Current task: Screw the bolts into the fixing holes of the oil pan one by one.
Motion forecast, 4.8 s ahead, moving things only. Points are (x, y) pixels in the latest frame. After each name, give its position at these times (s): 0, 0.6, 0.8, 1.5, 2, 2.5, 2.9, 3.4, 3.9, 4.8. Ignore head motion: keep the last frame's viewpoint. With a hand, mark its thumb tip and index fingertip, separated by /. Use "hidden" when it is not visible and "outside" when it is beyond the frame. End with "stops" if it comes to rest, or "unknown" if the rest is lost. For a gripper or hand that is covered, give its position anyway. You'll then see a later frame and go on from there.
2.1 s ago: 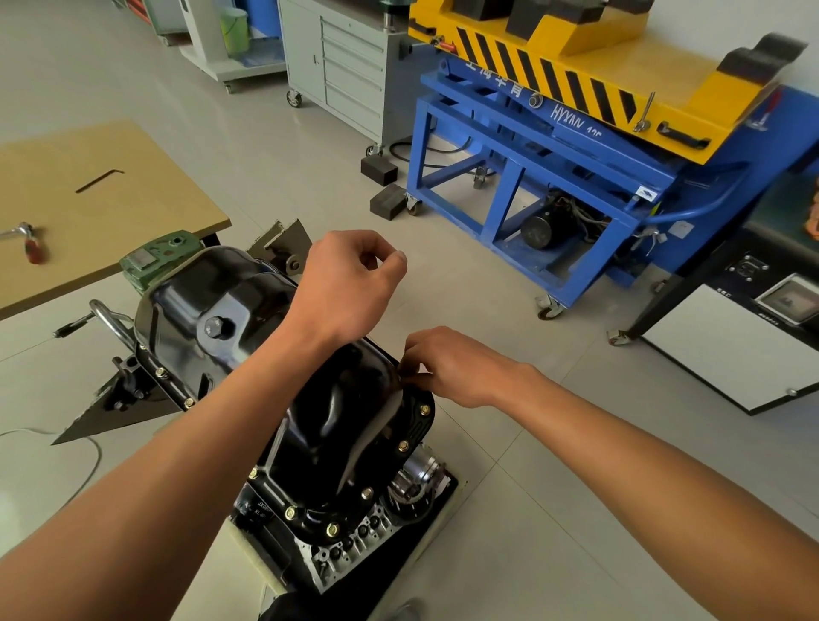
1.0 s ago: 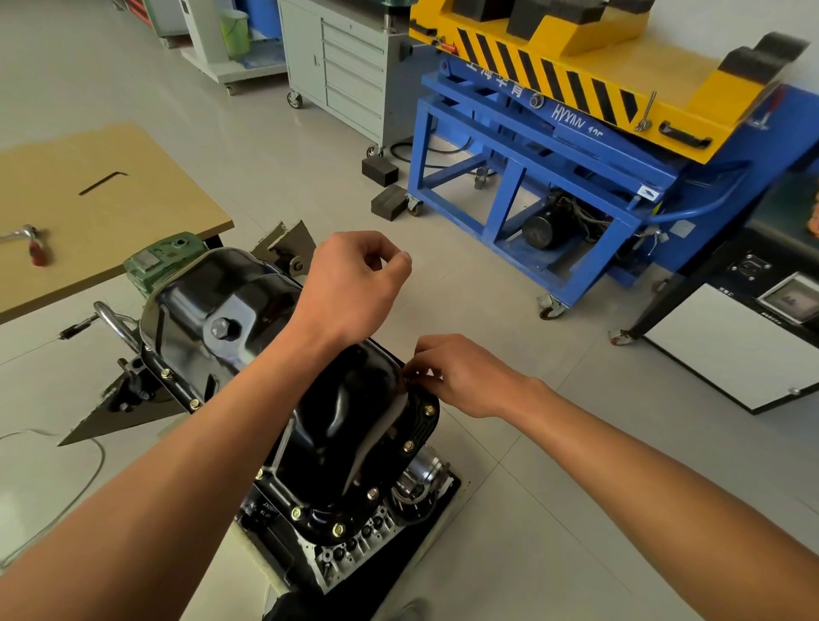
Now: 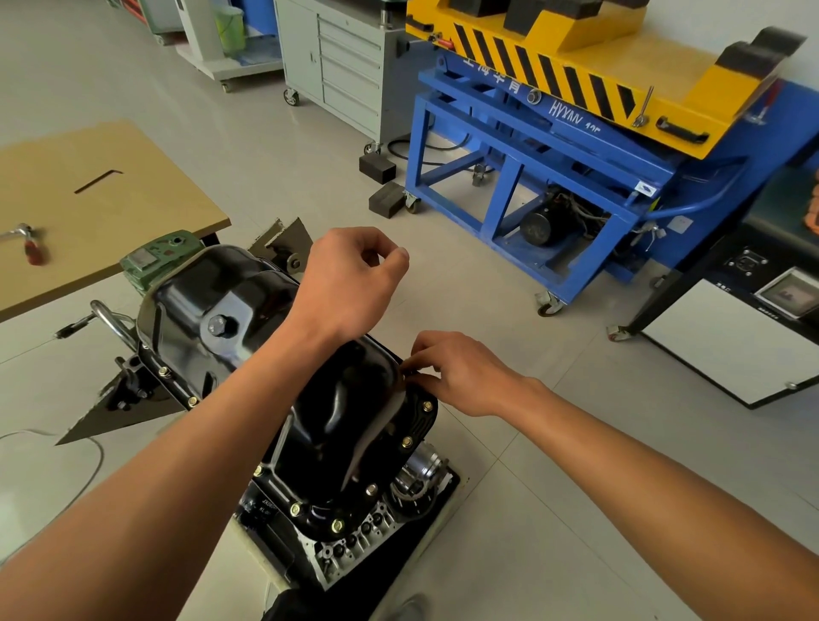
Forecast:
brass-colored hex bolt: (406, 374) (406, 375) (405, 371) (406, 372) (404, 371) (405, 372) (404, 371) hidden hidden (365, 317)
left hand: (400, 247)/(401, 267) (401, 246)/(402, 267) (400, 247)/(400, 268) (401, 247)/(403, 269) (402, 247)/(402, 267) (402, 246)/(403, 267) (401, 246)/(402, 267) (377, 219)/(385, 246) (361, 123)/(400, 199) (349, 90)/(398, 163)
right hand: (405, 376)/(395, 369) (405, 375)/(394, 362) (412, 372)/(397, 369) (408, 371)/(400, 366) (404, 376)/(397, 367) (403, 375)/(392, 369) (409, 374)/(397, 372) (400, 348)/(418, 353) (339, 216)/(327, 226) (343, 212)/(332, 193)

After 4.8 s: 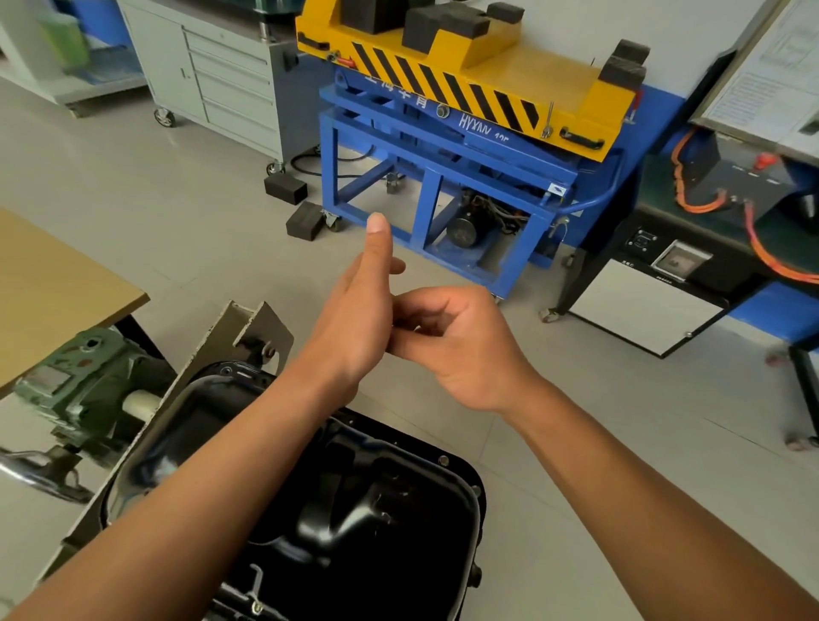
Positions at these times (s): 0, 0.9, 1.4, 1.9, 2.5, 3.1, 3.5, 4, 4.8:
left hand: (378, 209)/(414, 258) (365, 311)/(347, 359) (365, 312)/(346, 358) (367, 316)/(347, 358) (366, 317)/(349, 357) (364, 322)/(350, 358) stops
right hand: (376, 334)/(365, 319) (394, 441)/(386, 437) (389, 446)/(390, 442) (395, 439)/(401, 442) (391, 439)/(396, 435) (395, 439)/(389, 440) (398, 441)/(396, 440) (392, 440)/(392, 433) (398, 446)/(394, 443)

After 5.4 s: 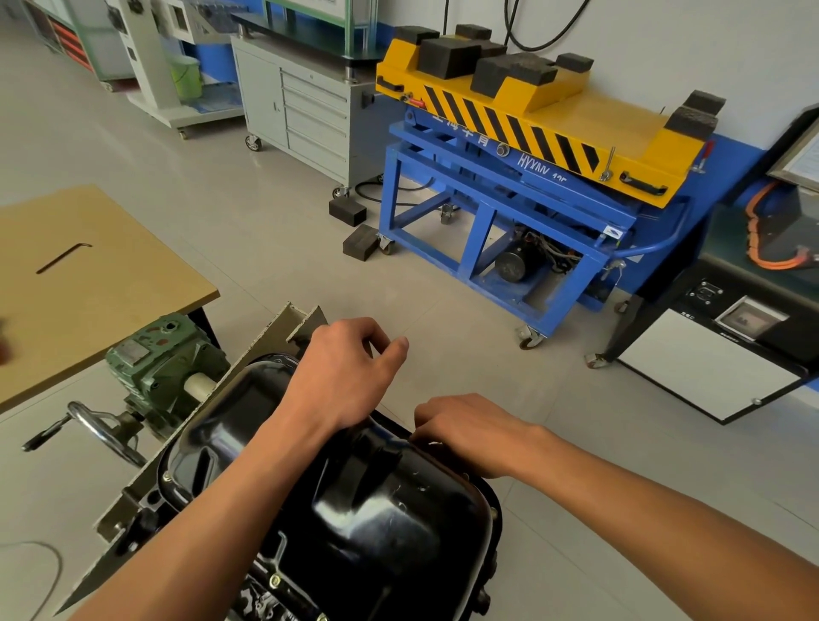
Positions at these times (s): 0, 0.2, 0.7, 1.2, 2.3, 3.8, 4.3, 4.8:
left hand: (402, 332)/(386, 360) (402, 333)/(386, 360) (402, 334)/(386, 360) (402, 334)/(386, 358) (402, 333)/(387, 358) (402, 334)/(387, 359) (401, 333)/(387, 358) (313, 273)/(369, 325)
right hand: (420, 454)/(417, 448) (420, 452)/(422, 446) (428, 454)/(422, 450) (421, 452)/(409, 447) (418, 457)/(417, 452) (427, 453)/(412, 440) (423, 453)/(418, 447) (336, 376)/(323, 368)

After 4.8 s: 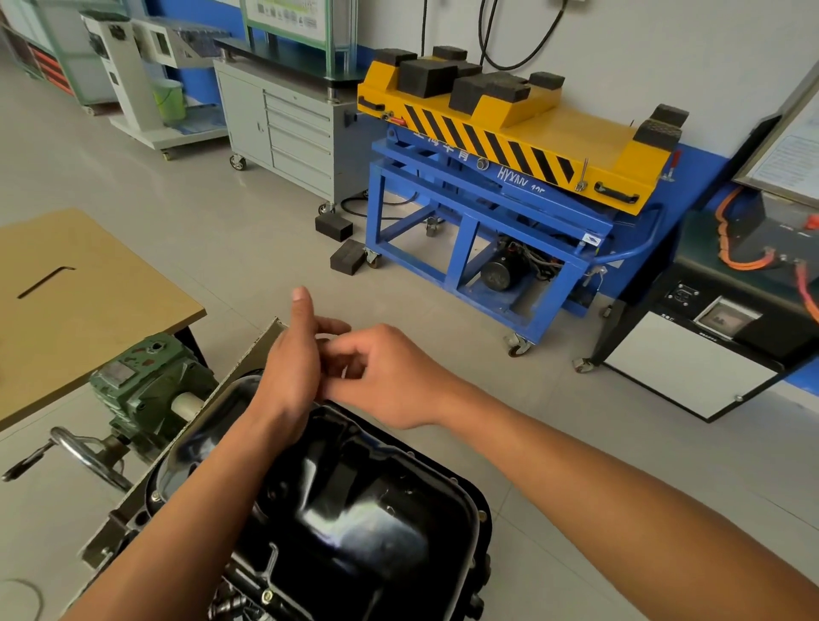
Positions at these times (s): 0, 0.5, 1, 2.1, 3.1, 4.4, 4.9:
left hand: (297, 286)/(354, 335) (291, 283)/(342, 324) (329, 342)/(311, 368) stops
right hand: (322, 386)/(310, 379) (316, 361)/(303, 357) (365, 411)/(371, 408) (376, 417)/(373, 428) (362, 418)/(359, 413) (365, 431)/(364, 427) (366, 427)/(370, 433)

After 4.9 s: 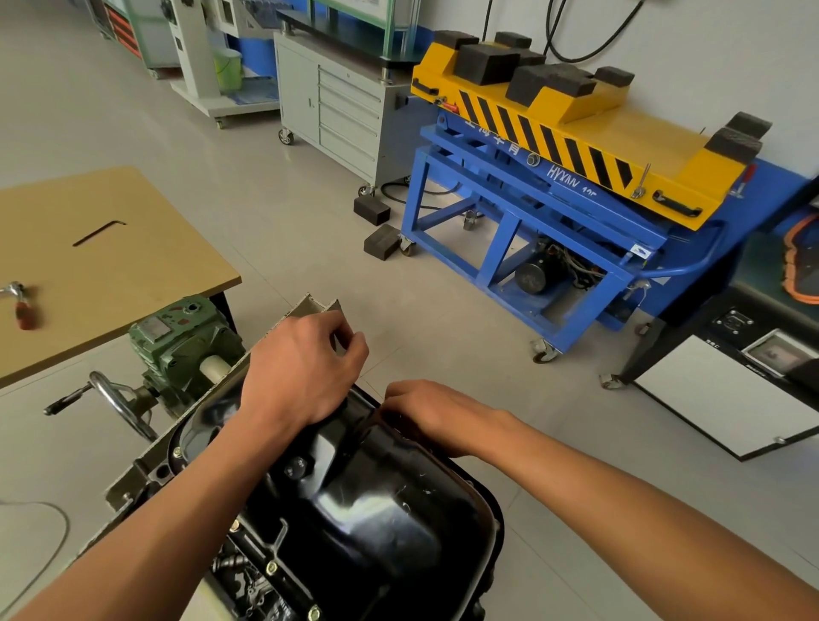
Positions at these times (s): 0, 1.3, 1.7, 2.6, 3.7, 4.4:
left hand: (356, 328)/(342, 355) (355, 329)/(342, 354) (356, 329)/(343, 353) (358, 328)/(344, 354) (382, 239)/(385, 267) (374, 282)/(395, 311)
right hand: (387, 417)/(389, 424) (382, 416)/(385, 413) (382, 415)/(385, 411) (391, 414)/(392, 416) (342, 332)/(347, 328) (376, 304)/(376, 284)

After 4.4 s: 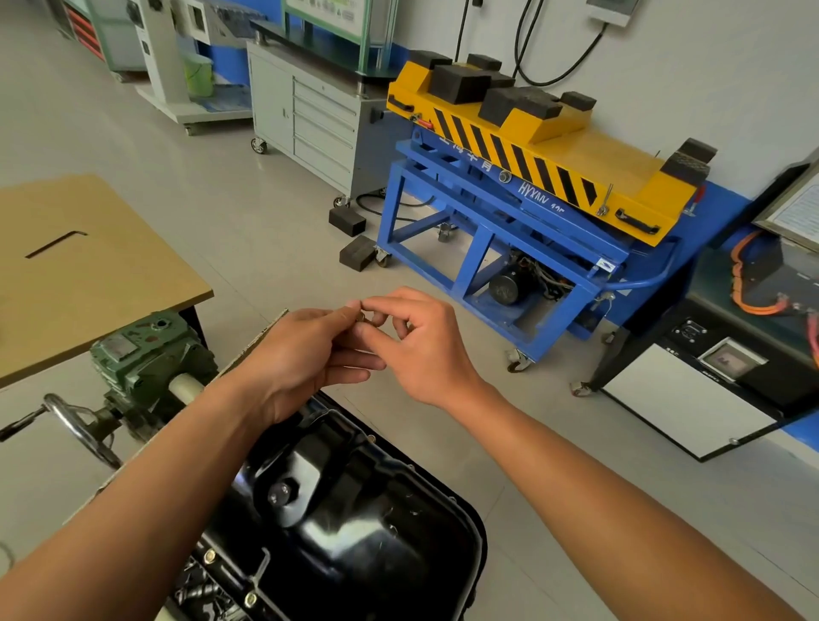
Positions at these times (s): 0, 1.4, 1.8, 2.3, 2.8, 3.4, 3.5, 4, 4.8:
brass-colored hex bolt: (362, 316) hidden (336, 408) (333, 407) (329, 406) hidden hidden hidden hidden
left hand: (357, 301)/(379, 330) (312, 337)/(293, 363) (315, 336)/(295, 361) stops
right hand: (360, 323)/(359, 303) (330, 406)/(331, 403) (330, 410)/(335, 402) (328, 409)/(311, 388) (327, 409)/(321, 406) (337, 406)/(331, 402) (338, 406)/(331, 402) (336, 404)/(335, 403) (338, 403)/(341, 407)

